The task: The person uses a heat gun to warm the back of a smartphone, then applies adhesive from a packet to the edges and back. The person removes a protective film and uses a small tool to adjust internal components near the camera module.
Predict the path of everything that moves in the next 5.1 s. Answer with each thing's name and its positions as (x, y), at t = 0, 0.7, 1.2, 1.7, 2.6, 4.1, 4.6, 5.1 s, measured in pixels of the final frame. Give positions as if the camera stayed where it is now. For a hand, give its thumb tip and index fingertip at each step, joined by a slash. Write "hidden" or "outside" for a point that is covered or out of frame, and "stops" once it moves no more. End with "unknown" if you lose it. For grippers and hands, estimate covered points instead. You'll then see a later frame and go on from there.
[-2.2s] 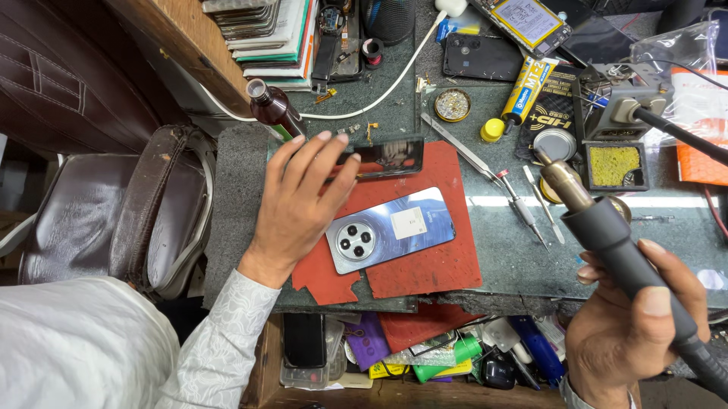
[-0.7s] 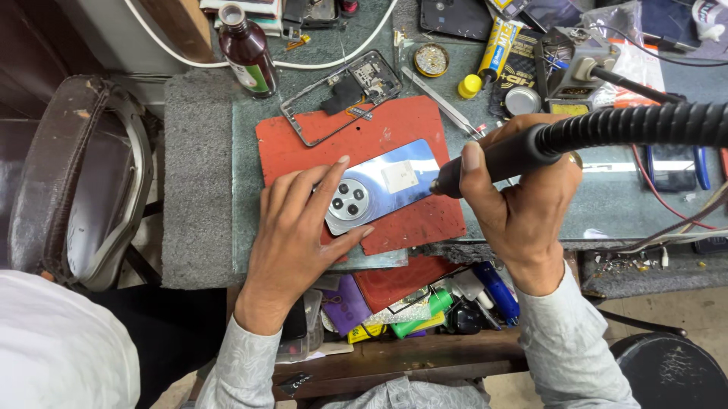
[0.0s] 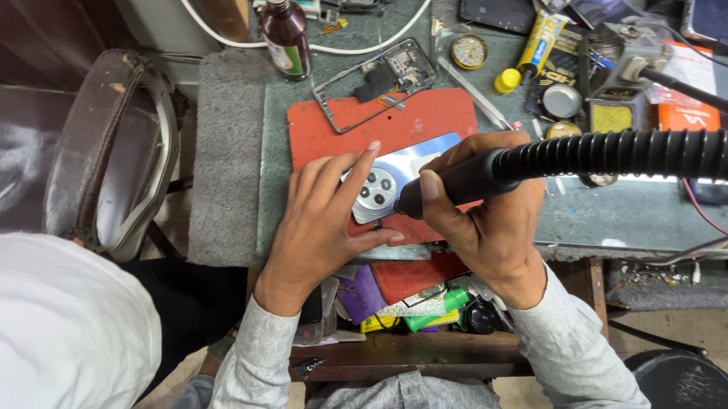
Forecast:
black heat gun with ribbed hose: (461, 184) (408, 220) (396, 191) (405, 174) (472, 154) (560, 145) (575, 182) (543, 193)
blue smartphone with round camera module: (400, 180) (404, 196) stops
left hand: (398, 246)/(371, 149) (293, 273)/(274, 145) (248, 268)/(260, 143) (261, 263)/(267, 143) unknown
right hand: (418, 193)/(448, 173) (377, 218)/(406, 191) (366, 189)/(395, 170) (372, 174)/(395, 154) (437, 148)/(470, 141) (528, 134)/(566, 128) (545, 166)/(583, 159) (513, 179)/(547, 175)

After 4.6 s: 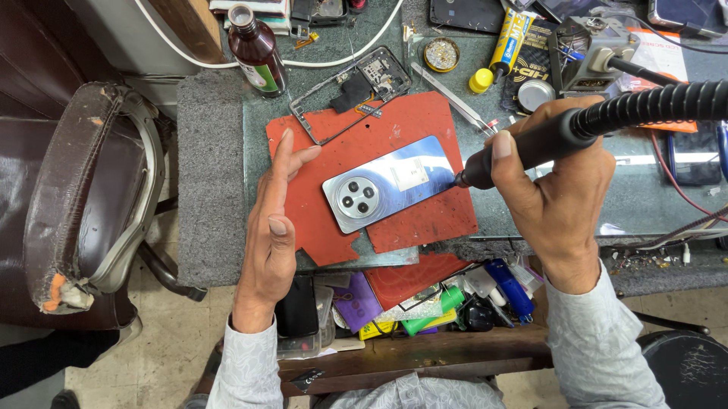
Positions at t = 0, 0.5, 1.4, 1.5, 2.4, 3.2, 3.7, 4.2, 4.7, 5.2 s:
black heat gun with ribbed hose: (529, 149) (501, 162) (432, 192) (432, 191) (524, 150) (494, 99) (440, 114) (386, 139) (359, 163) (372, 204)
left hand: (273, 227)/(287, 132) (271, 229)/(288, 139) (267, 229)/(282, 140) (268, 229)/(283, 139) (277, 225)/(290, 138) (268, 221)/(285, 134) (258, 223)/(276, 137) (245, 226)/(265, 138) (235, 231)/(257, 140) (238, 241)/(263, 146)
right hand: (500, 135)/(535, 126) (472, 150)/(504, 145) (404, 189)/(430, 168) (404, 190)/(427, 168) (496, 136)/(528, 130) (469, 85)/(502, 73) (411, 107)/(445, 98) (357, 143)/(381, 121) (332, 168)/(353, 149) (345, 210)/(368, 183)

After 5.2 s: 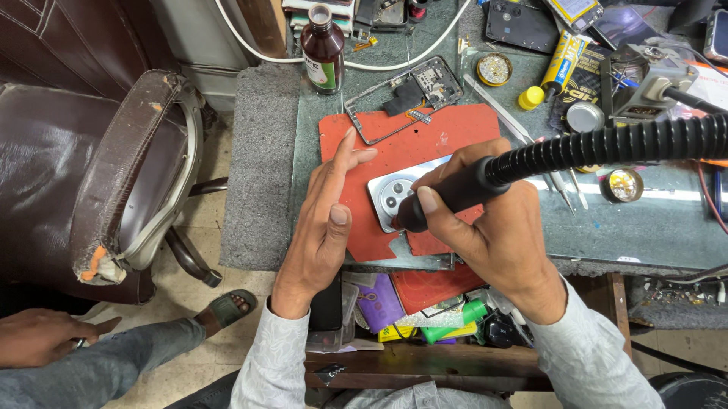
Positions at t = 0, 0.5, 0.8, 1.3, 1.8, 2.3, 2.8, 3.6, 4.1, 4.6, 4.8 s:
black heat gun with ribbed hose: (453, 192) (502, 192) (540, 180) (596, 165) (592, 133) (577, 112) (579, 104) (581, 105) (550, 108) (551, 102) (572, 100)
left hand: (337, 213)/(346, 132) (347, 212)/(353, 132) (356, 206)/(360, 131) (368, 205)/(369, 130) (368, 200)/(369, 126) (366, 195)/(369, 124) stops
right hand: (425, 196)/(451, 171) (471, 189)/(499, 170) (509, 173)/(542, 156) (564, 153)/(602, 146) (562, 122)/(602, 113) (546, 102)/(582, 96) (551, 94)/(585, 86) (550, 94)/(588, 87) (518, 99)/(558, 84) (516, 97)/(554, 81) (541, 89)/(588, 75)

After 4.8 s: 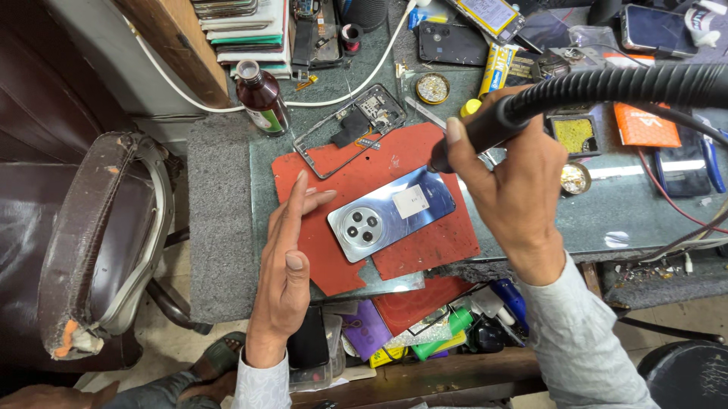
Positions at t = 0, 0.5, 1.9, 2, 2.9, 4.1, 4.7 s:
black heat gun with ribbed hose: (480, 133) (496, 141) (520, 179) (521, 179) (463, 209) (530, 174) (517, 164)
left hand: (294, 255)/(302, 174) (296, 252)/(304, 173) (310, 259)/(314, 174) stops
right hand: (451, 126)/(489, 109) (469, 135)/(498, 128) (491, 173)/(524, 160) (492, 172)/(520, 156) (435, 213)/(463, 189) (500, 169)/(535, 154) (487, 159)/(522, 143)

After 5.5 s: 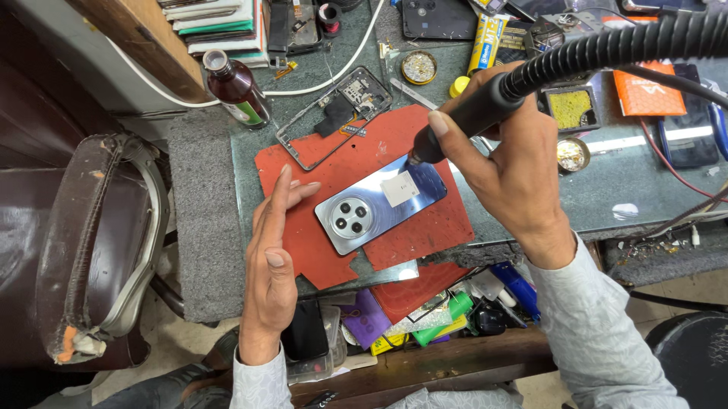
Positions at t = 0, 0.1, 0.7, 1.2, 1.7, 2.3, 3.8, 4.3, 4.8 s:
black heat gun with ribbed hose: (469, 116) (458, 118) (465, 119) (487, 130) (554, 203) (456, 238) hidden hidden hidden
left hand: (271, 258)/(286, 168) (272, 256)/(289, 168) (268, 257)/(286, 169) (278, 255)/(293, 167) (436, 311)/(433, 275) (529, 216)/(503, 188) unknown
right hand: (436, 119)/(473, 97) (428, 119)/(466, 96) (436, 116)/(470, 94) (456, 124)/(491, 110) (497, 213)/(535, 174) (628, 347)/(641, 327) outside unknown

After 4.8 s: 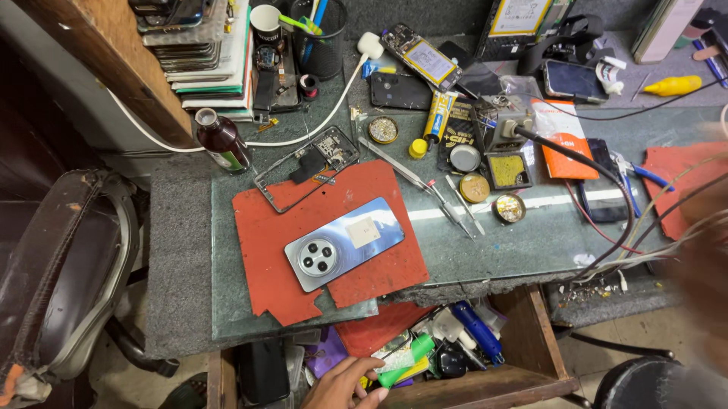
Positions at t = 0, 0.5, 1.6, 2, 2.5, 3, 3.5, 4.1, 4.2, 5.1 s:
blue smartphone with round camera module: (344, 243) (344, 243) (349, 250) (350, 250) (350, 250) (350, 250) (348, 252) (320, 250) stops
silver tweezers: (398, 168) (392, 164) (455, 300) (452, 302) (438, 309) (422, 297) (443, 272) (438, 223) stops
grey felt-lined sliding tray: (612, 295) (612, 295) (612, 295) (612, 295) (612, 295) (612, 295) (612, 295) (612, 295) (612, 295) (665, 320)
left hand: (381, 390)/(380, 361) (359, 298)/(345, 261) (364, 276)/(360, 205) (363, 278)/(358, 204) (366, 278)/(357, 204) (367, 274)/(358, 207) (370, 271)/(358, 208) (354, 271)/(347, 216) (351, 274)/(345, 219) (357, 276)/(354, 226)
right hand: (583, 178)/(580, 142) (412, 184)/(411, 164) (446, 291)/(442, 272) (443, 292)/(436, 273) (431, 304)/(423, 284) (419, 321)/(413, 286) (438, 301)/(445, 264) (524, 275)/(531, 268) (584, 287)/(593, 289) (615, 355)/(621, 348)

